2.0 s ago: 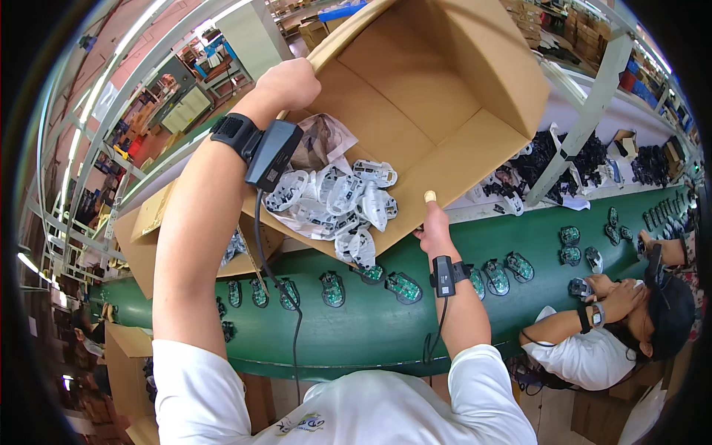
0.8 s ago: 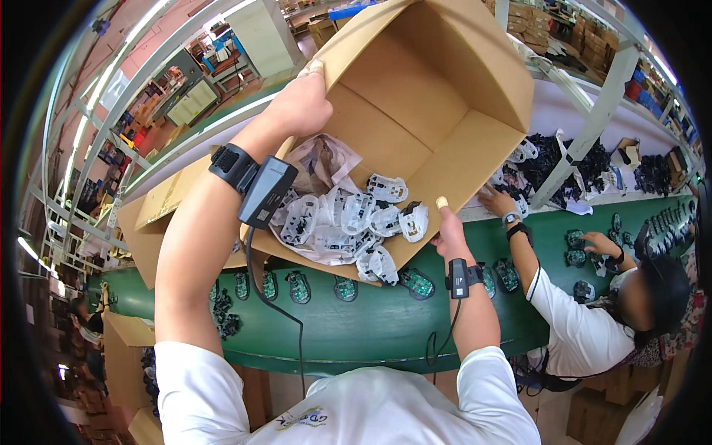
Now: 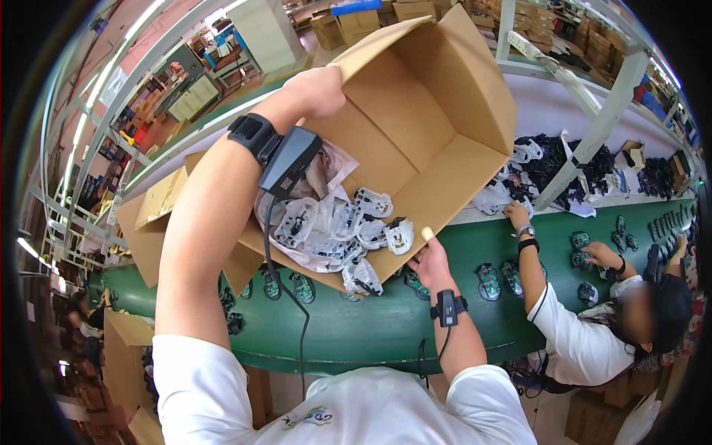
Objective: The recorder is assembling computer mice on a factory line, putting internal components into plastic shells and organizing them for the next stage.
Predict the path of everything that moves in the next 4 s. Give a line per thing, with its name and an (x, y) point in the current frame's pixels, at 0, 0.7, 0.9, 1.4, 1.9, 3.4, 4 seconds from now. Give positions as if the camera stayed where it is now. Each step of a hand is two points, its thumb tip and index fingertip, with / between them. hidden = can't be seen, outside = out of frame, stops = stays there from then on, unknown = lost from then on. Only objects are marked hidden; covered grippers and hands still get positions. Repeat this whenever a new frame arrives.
cardboard box with newspaper lining: (384, 150) (382, 159) (381, 158) (382, 162) (357, 191) (327, 347) (355, 360)
pile of white mouse shells: (345, 231) (339, 229) (339, 229) (346, 229) (356, 251) (394, 358) (394, 362)
left hand: (331, 91)/(329, 86) (327, 95)/(325, 93) (326, 95)/(325, 95) (325, 88)/(325, 86) (286, 89)/(280, 90) (261, 246)/(268, 258) (289, 326)/(293, 255)
right hand: (427, 230)/(414, 230) (379, 269)/(373, 281) (380, 269)/(374, 281) (385, 267)/(381, 266) (428, 299)/(412, 278) outside unknown

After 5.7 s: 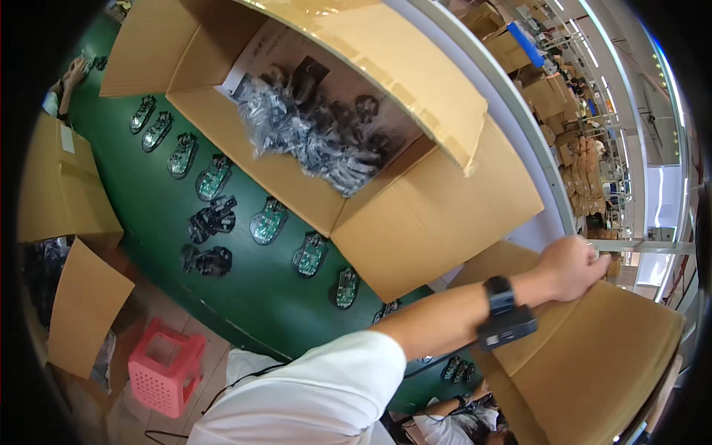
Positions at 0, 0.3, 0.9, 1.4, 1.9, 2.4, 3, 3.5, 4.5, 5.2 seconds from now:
cardboard box with newspaper lining: (578, 350) (580, 353) (564, 366) (557, 386) (559, 398) (551, 402) (536, 388) (500, 425) outside outside
white mouse shell: hidden hidden hidden hidden hidden hidden hidden hidden (413, 412) (360, 407)
left hand: (593, 259)/(567, 279) (598, 267)/(572, 286) (601, 274)/(570, 296) (599, 301)/(561, 320) (611, 331)/(569, 342) (614, 339)/(573, 347) (576, 309)/(533, 322) (553, 385)/(513, 388) outside/(367, 443) (346, 402)/(365, 390)

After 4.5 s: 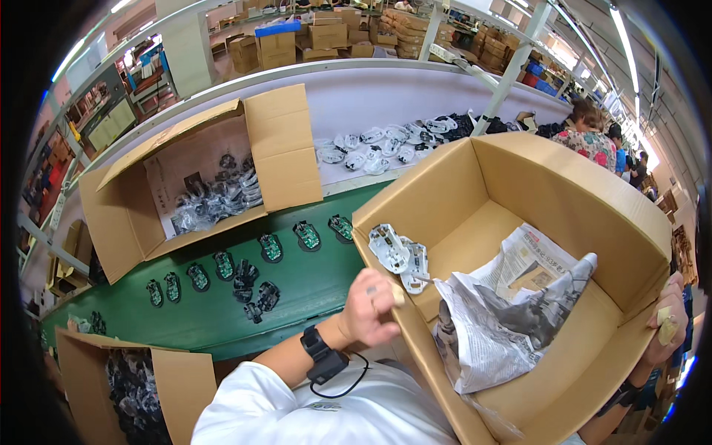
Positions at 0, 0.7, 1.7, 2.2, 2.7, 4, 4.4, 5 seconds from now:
cardboard box with newspaper lining: (517, 284) (529, 282) (495, 243) (511, 297) (523, 355) (448, 366) (436, 356) (436, 356)
white mouse shell: (388, 247) (417, 303) (359, 100) hidden hidden hidden hidden hidden
white mouse shell: (415, 267) (415, 267) (415, 267) (415, 267) (415, 267) (415, 267) (415, 267) (336, 253)
left hand: (405, 330)/(400, 311) (401, 309)/(415, 290) (369, 108)/(359, 107) (359, 232)/(371, 244) (381, 334)/(388, 309) (383, 363)/(361, 349) (303, 403)/(294, 397) (303, 340)/(304, 341)

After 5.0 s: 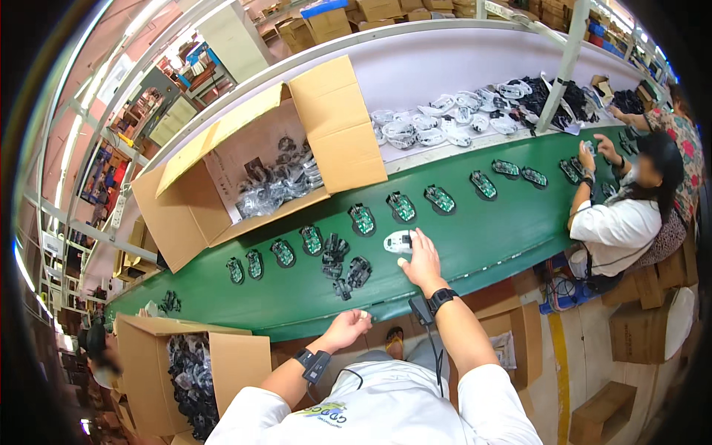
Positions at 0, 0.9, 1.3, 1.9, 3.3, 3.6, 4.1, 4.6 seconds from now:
pile of white mouse shells: (434, 122) (434, 122) (415, 114) (455, 118) (462, 112) (460, 122) stops
left hand: (369, 322)/(370, 323) (360, 135)/(337, 147) (379, 139)/(367, 139) (452, 101)/(438, 98) (461, 138)/(448, 121) (443, 159)/(429, 142) (354, 302)/(357, 295) (218, 385)/(217, 383)
right hand: (402, 262)/(413, 232) (407, 156)/(396, 134) (410, 143)/(396, 123) (494, 104)/(503, 94) (468, 154)/(480, 135) (456, 153)/(460, 139) (406, 286)/(405, 282) (301, 370)/(299, 365)

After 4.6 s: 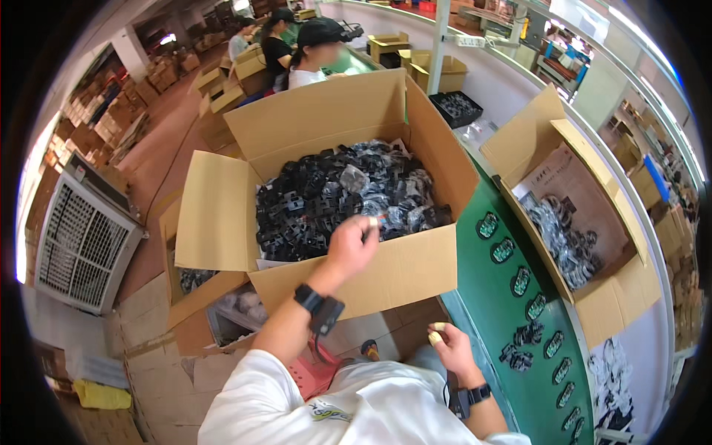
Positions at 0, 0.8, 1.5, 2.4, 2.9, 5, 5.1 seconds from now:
bunch of black plastic parts: (521, 346) (522, 356) (517, 350) (532, 343) (389, 221) hidden hidden
bunch of black plastic parts: (483, 179) (483, 179) (483, 179) (483, 179) hidden (474, 202) (474, 201)
left hand: (375, 231)/(376, 227) (475, 362)/(502, 341) (500, 356)/(522, 345) (529, 349)/(543, 334) (394, 220)/(395, 196) (464, 210)/(450, 203) (463, 210)/(450, 203)
right hand: (432, 336)/(432, 329) (515, 351)/(535, 345) (500, 354)/(522, 349) (541, 347)/(539, 338) (407, 214)/(399, 203) (511, 328)/(519, 324) (505, 316)/(513, 311)

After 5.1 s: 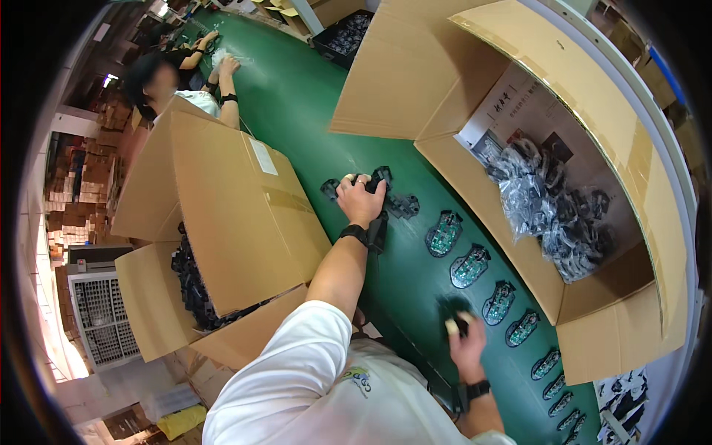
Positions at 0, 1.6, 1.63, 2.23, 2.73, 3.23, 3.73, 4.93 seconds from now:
bunch of black plastic parts: (369, 191) (243, 325) (221, 318) hidden hidden hidden hidden hidden
left hand: (384, 182)/(366, 178) (209, 306)/(197, 299) (209, 308)/(197, 301) (206, 316)/(197, 307) (232, 312)/(226, 300) (225, 273)/(217, 256) (198, 256)/(201, 244) (200, 266)/(198, 262)
right hand: (453, 323)/(465, 316) (254, 322)/(253, 291) (230, 315)/(225, 285) (341, 317)/(327, 299) (342, 210)/(343, 184) (439, 331)/(441, 301) (204, 273)/(198, 239) (211, 247)/(206, 238)

